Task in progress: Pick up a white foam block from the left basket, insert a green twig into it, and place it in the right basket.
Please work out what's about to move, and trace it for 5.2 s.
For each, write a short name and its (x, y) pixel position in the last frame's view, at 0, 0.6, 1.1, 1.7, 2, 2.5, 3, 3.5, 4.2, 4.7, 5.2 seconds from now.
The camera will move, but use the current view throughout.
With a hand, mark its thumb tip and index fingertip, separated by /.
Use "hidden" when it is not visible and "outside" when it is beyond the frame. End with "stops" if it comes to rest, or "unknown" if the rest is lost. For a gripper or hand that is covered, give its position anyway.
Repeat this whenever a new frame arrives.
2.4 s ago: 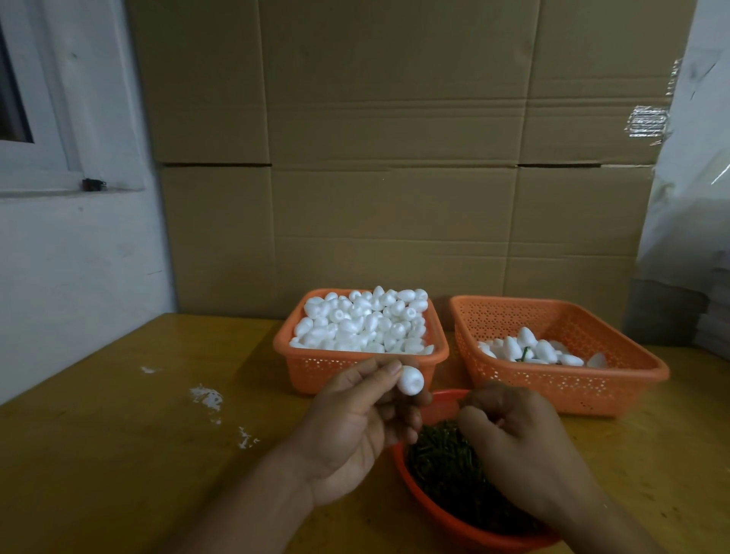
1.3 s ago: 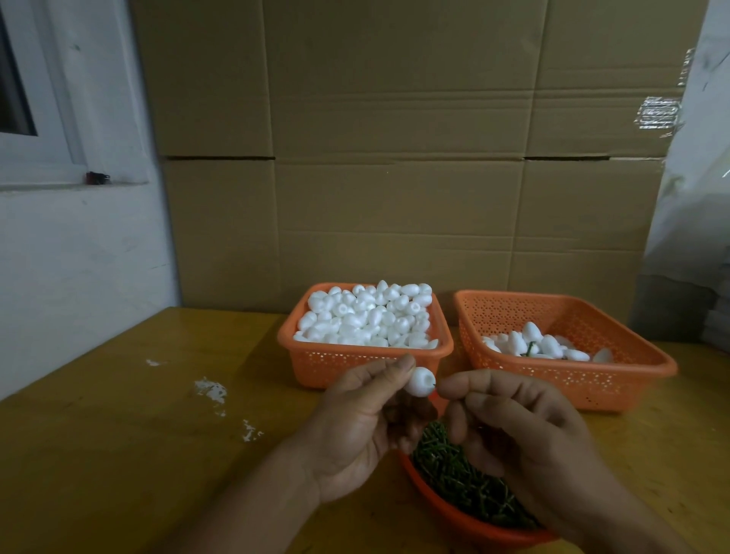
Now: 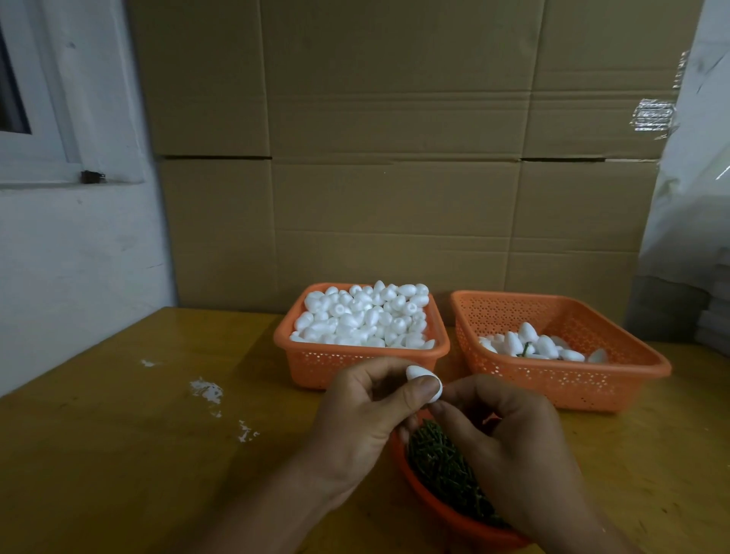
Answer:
white egg-shaped foam block: (424, 382) (428, 370) (426, 365) (502, 313) (521, 327) stops
green twig: hidden hidden hidden (512, 326) (516, 330) (523, 337) (531, 345) stops
left hand: (437, 387)/(439, 383) (439, 377)/(445, 381) (440, 377)/(449, 375) (449, 411)/(439, 412) (450, 409)/(430, 424) (402, 384)/(432, 386) (363, 314)/(367, 311) (364, 348)/(353, 325) (341, 344)/(354, 311) (388, 307)/(393, 304) (425, 374)/(450, 347)
right hand: (428, 409)/(430, 409) (436, 405)/(424, 407) (437, 405)/(422, 404) (508, 327)/(505, 339) (519, 334)/(543, 352) (530, 341)/(541, 372) (469, 404)/(444, 380) (459, 411)/(442, 392) (458, 412)/(442, 392) (459, 411)/(444, 393) (463, 431)/(440, 415)

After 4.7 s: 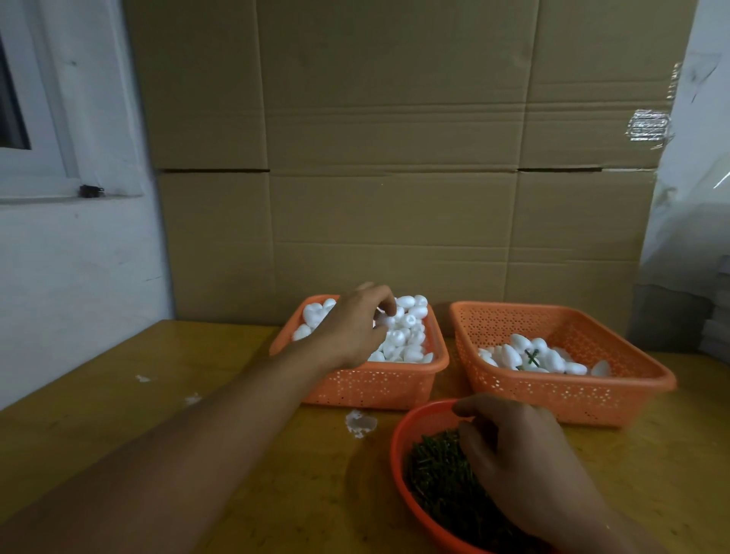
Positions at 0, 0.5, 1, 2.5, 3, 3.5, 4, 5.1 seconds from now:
white egg-shaped foam block: hidden (424, 388) (446, 406) (408, 380) (416, 393) (425, 397) (426, 388) (421, 382)
left hand: (385, 320)/(391, 317) (422, 390)/(447, 363) (456, 424)/(460, 392) (402, 353)/(418, 390) (413, 363)/(420, 400) (429, 382)/(428, 393) (436, 391)/(438, 388) (399, 355)/(427, 418)
right hand: (458, 429)/(443, 409) (462, 449)/(439, 432) (432, 488)/(438, 474) (453, 403)/(439, 389) (438, 414)/(426, 399) (440, 414)/(438, 405) (429, 415)/(428, 418) (428, 413)/(418, 416)

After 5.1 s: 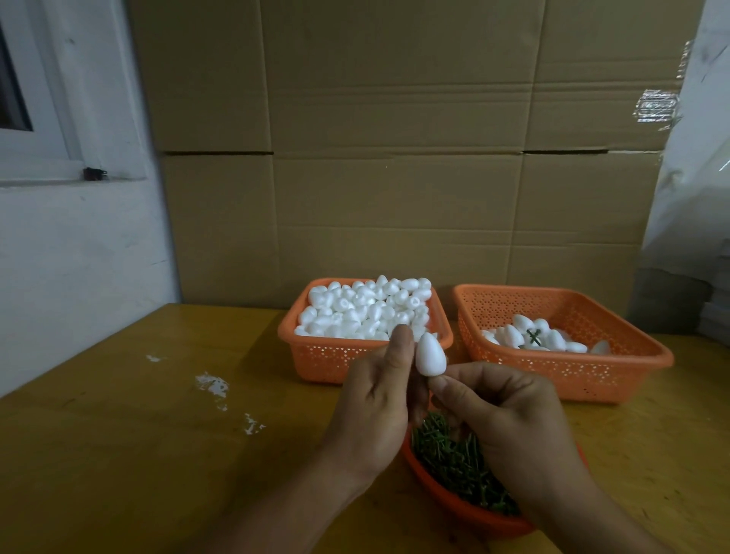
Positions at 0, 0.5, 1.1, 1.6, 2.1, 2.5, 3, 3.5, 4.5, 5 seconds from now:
white egg-shaped foam block: (430, 355) (511, 306) (525, 324) hidden hidden hidden hidden hidden hidden hidden
white egg-shaped foam block: hidden hidden hidden hidden hidden hidden hidden hidden (406, 381) (427, 390)
left hand: (409, 328)/(434, 390) (421, 345)/(449, 398) (431, 356)/(449, 400) (440, 377)/(451, 393) (369, 315)/(368, 315) (358, 332)/(354, 306) (356, 335)/(355, 289) (364, 307)/(357, 299) (412, 397)/(417, 380) (429, 387)/(440, 372)
right hand: (437, 384)/(427, 387) (521, 321)/(524, 342) (534, 332)/(552, 344) (506, 356)/(485, 348) (481, 389)/(473, 378) (476, 388)/(470, 377) (472, 391)/(468, 382) (470, 397)/(466, 387) (464, 408)/(456, 377) (447, 447)/(450, 420)

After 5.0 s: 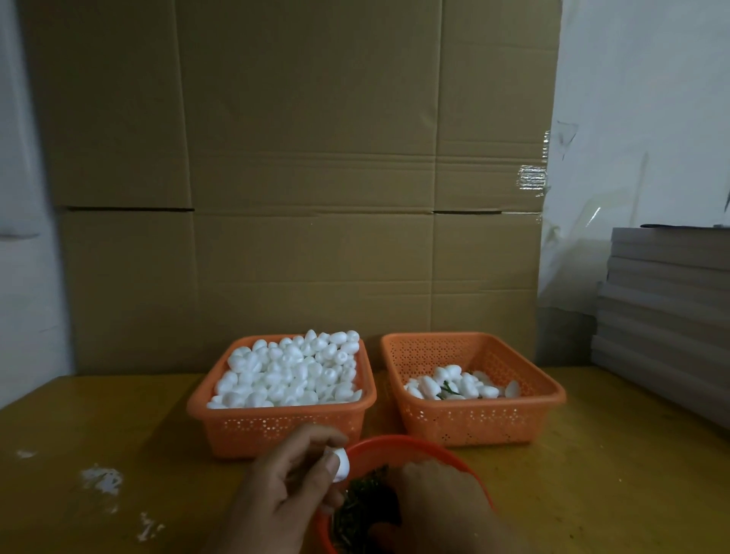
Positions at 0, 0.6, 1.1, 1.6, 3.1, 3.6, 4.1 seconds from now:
white egg-shaped foam block: (339, 464) (337, 455) (338, 478) (330, 465) (330, 468) (330, 462) (330, 456)
left hand: (341, 460)/(351, 443) (345, 469)/(345, 447) (354, 451)/(340, 460) (351, 453)/(349, 458) (334, 455)/(342, 480) unknown
right hand: (368, 520)/(374, 486) (381, 503)/(380, 495) (376, 501)/(379, 494) (348, 482)/(360, 480) (335, 483)/(318, 456) unknown

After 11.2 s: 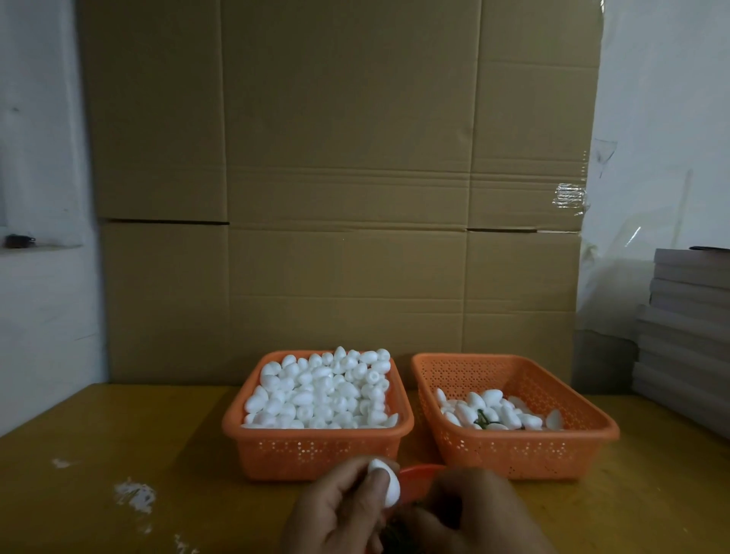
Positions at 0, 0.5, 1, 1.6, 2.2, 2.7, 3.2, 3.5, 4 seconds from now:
white egg-shaped foam block: (384, 482) (365, 464) (367, 469) (377, 474) (376, 460) (414, 417) (440, 387) (477, 375) (489, 390)
left hand: (405, 468)/(413, 465) (354, 436)/(377, 446) (362, 444)/(387, 455) (377, 467)/(392, 469) (396, 495)/(399, 457) unknown
right hand: (404, 508)/(414, 510) (404, 493)/(411, 487) (395, 497)/(404, 495) (390, 492)/(393, 492) (377, 496)/(385, 499) unknown

